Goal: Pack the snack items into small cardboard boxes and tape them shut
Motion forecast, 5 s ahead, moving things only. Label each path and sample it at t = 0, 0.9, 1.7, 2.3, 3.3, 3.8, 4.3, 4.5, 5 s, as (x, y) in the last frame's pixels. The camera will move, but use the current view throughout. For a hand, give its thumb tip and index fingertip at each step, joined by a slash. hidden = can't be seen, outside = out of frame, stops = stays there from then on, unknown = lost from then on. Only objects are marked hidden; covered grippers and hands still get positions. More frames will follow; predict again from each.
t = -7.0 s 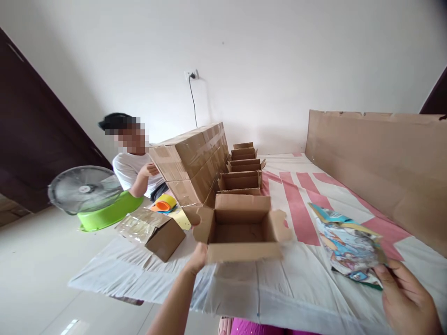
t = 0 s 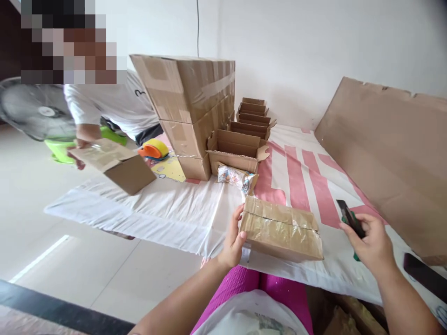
cardboard box with yellowish tape: (281, 231) (274, 233) (280, 229) (288, 239) (294, 232) stops
green utility knife: (344, 232) (266, 208) (347, 236) hidden (352, 259) stops
left hand: (243, 232)/(244, 207) (244, 231)/(247, 215) (245, 230)/(249, 218) (262, 248)/(268, 240) (256, 224)/(257, 218) (254, 222)/(257, 220) (258, 224)/(256, 214) (260, 225)/(256, 214) (253, 228)/(258, 218)

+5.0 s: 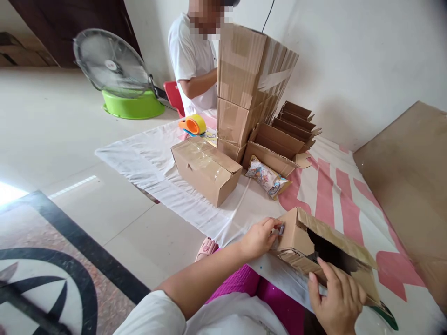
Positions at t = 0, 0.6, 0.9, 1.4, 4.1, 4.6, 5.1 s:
cardboard box with yellowish tape: (324, 255) (326, 255) (324, 256) (320, 253) (302, 251) (302, 246) (305, 253)
green and white snack carton: hidden hidden hidden hidden (303, 249) (298, 246) (294, 243)
left hand: (275, 235)/(284, 226) (278, 233)/(282, 232) (276, 235)/(283, 234) (264, 222)/(268, 225) unknown
right hand: (313, 270)/(323, 255) (314, 269)/(321, 260) (313, 268)/(321, 259) (315, 273)/(322, 261) outside unknown

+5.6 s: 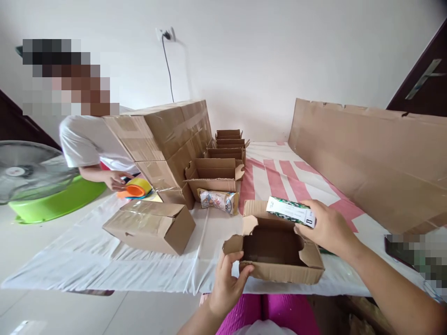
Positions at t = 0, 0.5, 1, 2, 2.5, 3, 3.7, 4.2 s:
cardboard box with yellowish tape: (274, 248) (275, 253) (220, 211) (229, 227) (228, 217) (233, 232) (234, 232) (237, 234)
green and white snack carton: (291, 212) (312, 218) (290, 242) (280, 251) (280, 252) (281, 252) (283, 252) (271, 263)
left hand: (248, 264)/(242, 256) (247, 275)/(250, 251) (199, 229)/(199, 221) (199, 250)/(205, 237) (199, 242)/(198, 229) (198, 228)/(196, 227) (197, 237)/(197, 241) (207, 233)/(204, 218)
right hand: (301, 223)/(299, 205) (319, 219)/(315, 217) (294, 251)/(295, 239) (284, 258)/(284, 242) (284, 258)/(285, 243) (283, 260)/(286, 244) (285, 258)/(286, 244) (271, 251)/(265, 236)

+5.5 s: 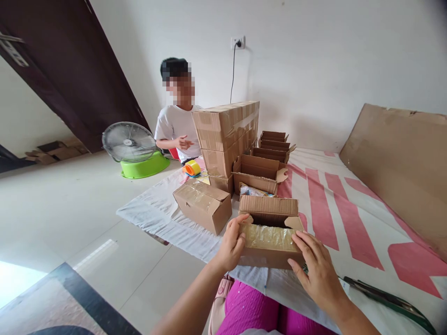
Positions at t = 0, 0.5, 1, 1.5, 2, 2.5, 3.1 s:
left hand: (244, 233)/(248, 217) (243, 236)/(243, 217) (244, 237)/(242, 217) (247, 246)/(250, 235) (245, 244)/(241, 219) (246, 243)/(249, 227) (236, 253)/(244, 256)
right hand: (293, 257)/(292, 235) (295, 250)/(299, 228) (273, 241)/(272, 223) (279, 213)/(285, 197) (288, 239)/(287, 236) (285, 240)/(285, 231) (296, 267)/(304, 242)

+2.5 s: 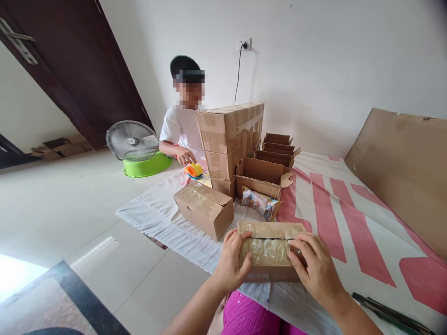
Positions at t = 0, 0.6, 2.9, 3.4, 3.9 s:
cardboard box with yellowish tape: (271, 251) (273, 248) hidden hidden (267, 186)
green and white snack carton: (346, 311) (346, 311) (300, 267) stops
left hand: (249, 253)/(253, 236) (238, 263)/(246, 268) unknown
right hand: (291, 253)/(291, 242) (301, 281)/(311, 254) (291, 270)/(294, 256) unknown

